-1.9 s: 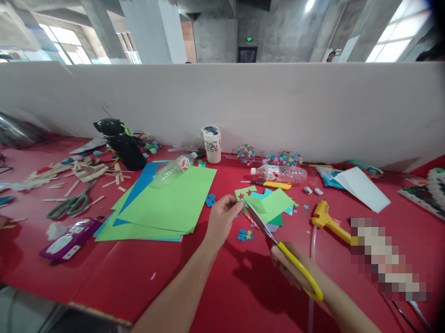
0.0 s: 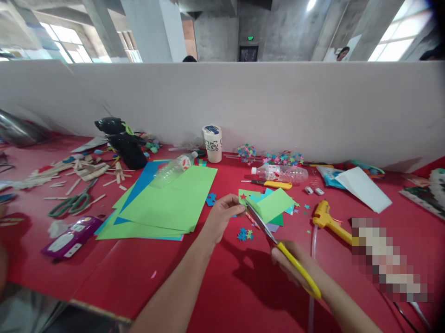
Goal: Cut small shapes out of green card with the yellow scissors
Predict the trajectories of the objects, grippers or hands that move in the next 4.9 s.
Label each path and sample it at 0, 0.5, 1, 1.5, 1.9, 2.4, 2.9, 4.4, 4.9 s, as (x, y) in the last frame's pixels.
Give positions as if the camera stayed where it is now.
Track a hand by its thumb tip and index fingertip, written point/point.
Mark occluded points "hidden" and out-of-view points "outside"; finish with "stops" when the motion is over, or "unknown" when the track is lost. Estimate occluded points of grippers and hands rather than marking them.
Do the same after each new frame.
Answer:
right hand: (268, 249)/(276, 262) (274, 250)/(283, 264) (276, 250)/(283, 268) (273, 247)/(284, 264) (264, 246)/(277, 261) (262, 249)/(276, 262) (270, 249)/(276, 265) stops

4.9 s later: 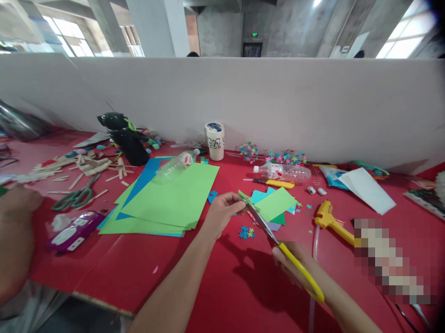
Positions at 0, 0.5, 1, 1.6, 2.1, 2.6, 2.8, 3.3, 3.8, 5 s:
right hand: (267, 248)/(279, 264) (269, 247)/(281, 264) (268, 246)/(281, 263) (269, 247)/(281, 262) (277, 248)/(282, 265) (271, 247)/(282, 265) (271, 246)/(281, 264) (273, 246)/(279, 265) (270, 245)/(279, 264) (266, 248)/(282, 260)

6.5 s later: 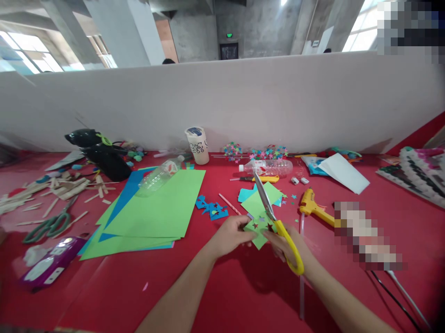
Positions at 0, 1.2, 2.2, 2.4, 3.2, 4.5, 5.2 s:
yellow-handled scissors: (279, 224) (272, 242) stops
small green card with star cutouts: (258, 229) (227, 200) stops
left hand: (258, 235)/(259, 233) (233, 206)/(231, 206) (233, 208)/(232, 208) (232, 207)/(232, 208) (226, 201)/(230, 206) (233, 205)/(233, 199) (234, 207)/(234, 202)
right hand: (262, 231)/(273, 240) (257, 248)/(269, 255) (257, 246)/(269, 256) (257, 245)/(271, 256) (256, 248)/(269, 256) (259, 241)/(268, 257) (254, 242)/(270, 254)

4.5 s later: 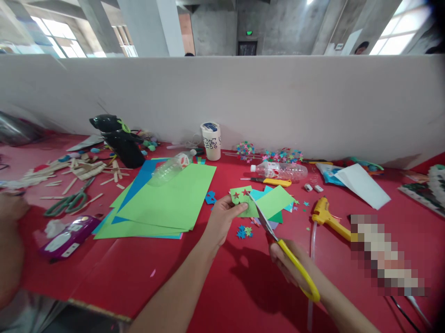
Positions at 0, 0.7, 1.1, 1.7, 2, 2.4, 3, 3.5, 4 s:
small green card with star cutouts: (243, 201) (243, 198) (241, 192) (244, 193) stops

